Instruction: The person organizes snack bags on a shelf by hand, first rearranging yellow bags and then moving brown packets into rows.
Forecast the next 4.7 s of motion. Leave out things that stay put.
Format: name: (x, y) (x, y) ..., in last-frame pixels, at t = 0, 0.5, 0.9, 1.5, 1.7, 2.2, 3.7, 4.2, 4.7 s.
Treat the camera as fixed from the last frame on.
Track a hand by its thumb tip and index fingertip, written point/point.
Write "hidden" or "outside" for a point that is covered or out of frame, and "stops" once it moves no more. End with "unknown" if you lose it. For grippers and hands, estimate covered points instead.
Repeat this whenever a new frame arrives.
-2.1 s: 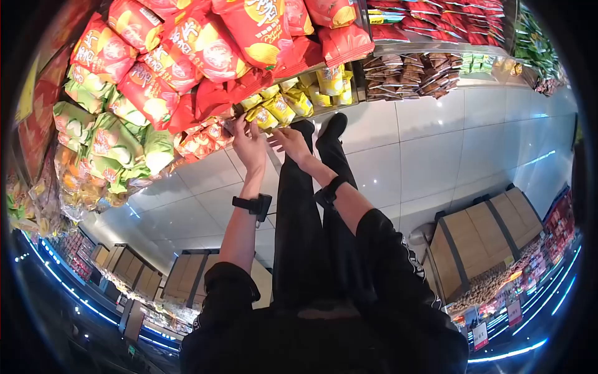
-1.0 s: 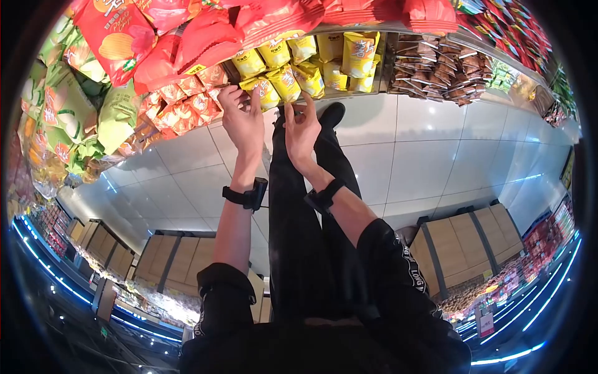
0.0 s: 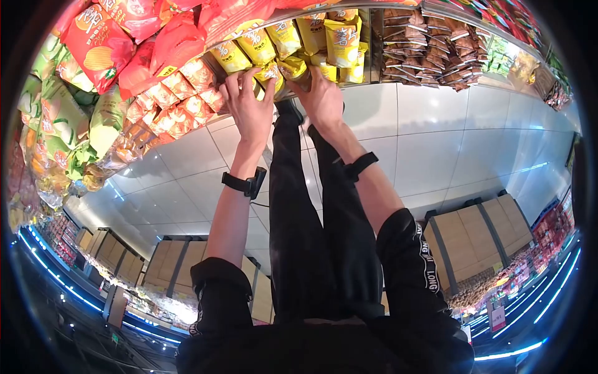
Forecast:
yellow snack bag: (250, 86) (246, 88) (240, 86) (236, 88) (236, 88) (236, 88) (247, 84) (252, 90) (252, 90)
left hand: (271, 81)/(259, 70) (274, 84)/(261, 71) (273, 88)/(263, 73) (292, 74)/(286, 61) (294, 66)/(285, 60) (296, 60)/(287, 62) (252, 89)/(234, 88) (230, 64)/(208, 54) (229, 62)/(221, 38)
right hand: (292, 84)/(312, 67) (289, 85)/(303, 81) (280, 84)/(306, 76) (290, 86)/(308, 70) (296, 84)/(314, 72) (322, 81)/(330, 85) (286, 104)/(268, 87) (276, 91)/(267, 71) (263, 50)/(247, 32)

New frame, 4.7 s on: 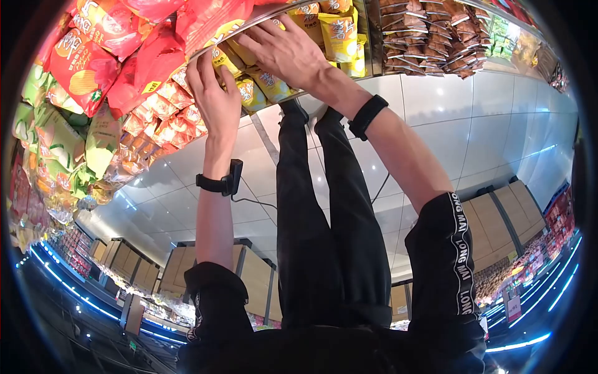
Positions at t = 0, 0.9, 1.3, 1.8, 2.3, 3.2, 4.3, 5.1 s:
yellow snack bag: (339, 36) (339, 36) (339, 36) (350, 37) (374, 116) (362, 92) (284, 33) (358, 65)
yellow snack bag: (249, 93) (241, 88) (237, 87) (246, 94) stops
yellow snack bag: (293, 70) (293, 70) (293, 70) (305, 70) (308, 64) (306, 62) hidden hidden
left hand: (224, 67)/(212, 44) (273, 86)/(266, 75) (276, 90)/(268, 82) (302, 75)/(296, 65) (327, 63)/(303, 46) (340, 57)/(301, 37) (265, 43)/(269, 40) (332, 22)/outside
right hand: (257, 52)/(238, 34) (276, 49)/(261, 21) (300, 74)/(290, 46) (339, 61)/(375, 35) (359, 134)/(388, 106) (349, 111)/(378, 79) (312, 61)/(310, 31) (350, 86)/(374, 71)

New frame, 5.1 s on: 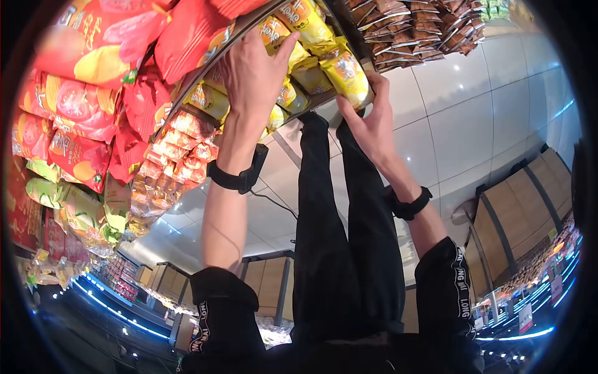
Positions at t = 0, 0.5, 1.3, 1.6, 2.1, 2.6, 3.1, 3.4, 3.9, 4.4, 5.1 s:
yellow snack bag: (344, 72) (348, 64) (270, 71) (274, 78) (247, 83) (246, 89) stops
left hand: (297, 36)/(265, 11) (293, 28)/(279, 5) (260, 87)/(240, 70) (259, 88)/(236, 70) (243, 94)/(220, 80) (244, 96)/(216, 82) (319, 203)/(315, 190) (325, 185)/(318, 171) (316, 96)/(306, 87) (317, 97)/(310, 104) (316, 103)/(307, 106)
right hand: (338, 99)/(362, 74) (340, 86)/(370, 64) (266, 96)/(290, 61) (282, 106)/(294, 71) (257, 106)/(265, 78) (267, 110)/(277, 81) (365, 191)/(367, 181) (377, 196)/(381, 180) (312, 72)/(315, 66) (311, 65)/(311, 60) (313, 65)/(313, 59)

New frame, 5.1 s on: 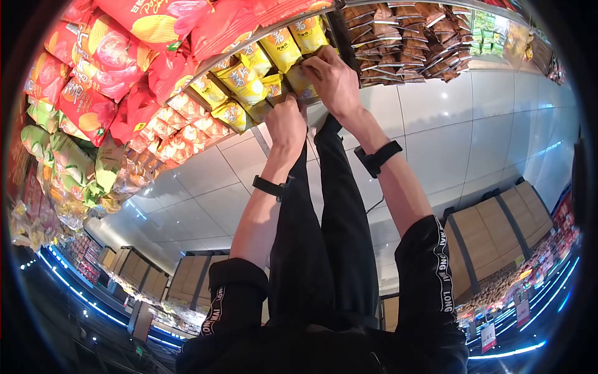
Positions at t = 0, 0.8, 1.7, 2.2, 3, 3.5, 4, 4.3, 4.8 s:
left hand: (302, 105)/(293, 106) (316, 97)/(310, 86) (307, 222)/(280, 194) (306, 213)/(287, 181) (345, 198)/(326, 168) (376, 24)/outside (352, 5)/outside (362, 19)/(366, 10) (424, 31)/outside
right hand: (306, 71)/(307, 65) (326, 99)/(336, 74) (327, 221)/(345, 196) (322, 214)/(346, 189) (384, 194)/(403, 166) (399, 198)/(413, 170) (399, 193)/(413, 165) (397, 191)/(412, 162) (441, 116)/(443, 95)

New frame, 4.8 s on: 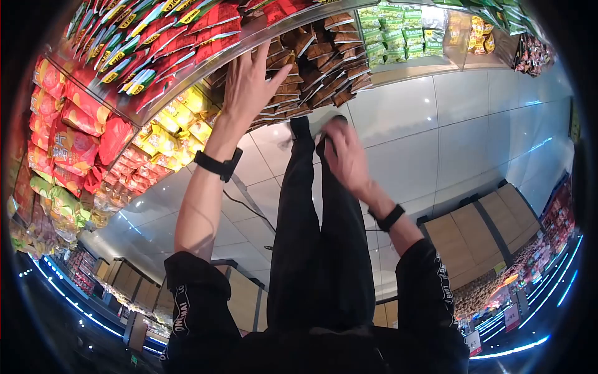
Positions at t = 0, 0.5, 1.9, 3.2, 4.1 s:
brown snack packet: hidden hidden (275, 135) (236, 92) hidden
left hand: (288, 65)/(271, 27) (281, 60)/(274, 32) (268, 117)/(272, 108) (228, 76)/(223, 61) (227, 68)/(221, 55)
right hand: (330, 145)/(326, 125) (307, 51)/(296, 33) (248, 47)/(250, 41) (260, 48)/(251, 42) (274, 34)/(282, 25)

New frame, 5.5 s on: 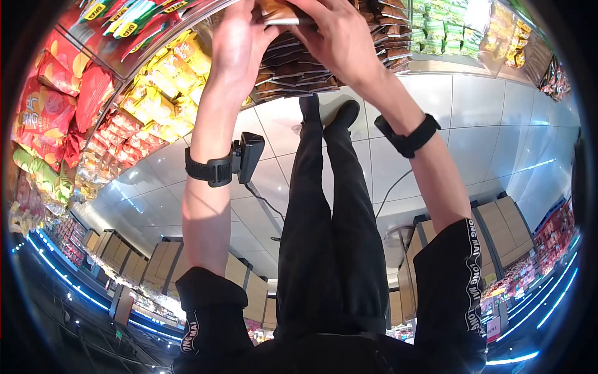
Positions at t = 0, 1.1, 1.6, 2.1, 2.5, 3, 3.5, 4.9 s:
left hand: outside (258, 11)/outside (264, 15)/outside (305, 10)/outside (291, 1)/outside (293, 7)/outside (284, 7)/outside (316, 15)/outside
right hand: (297, 26)/outside outside outside outside outside outside outside (356, 11)/outside

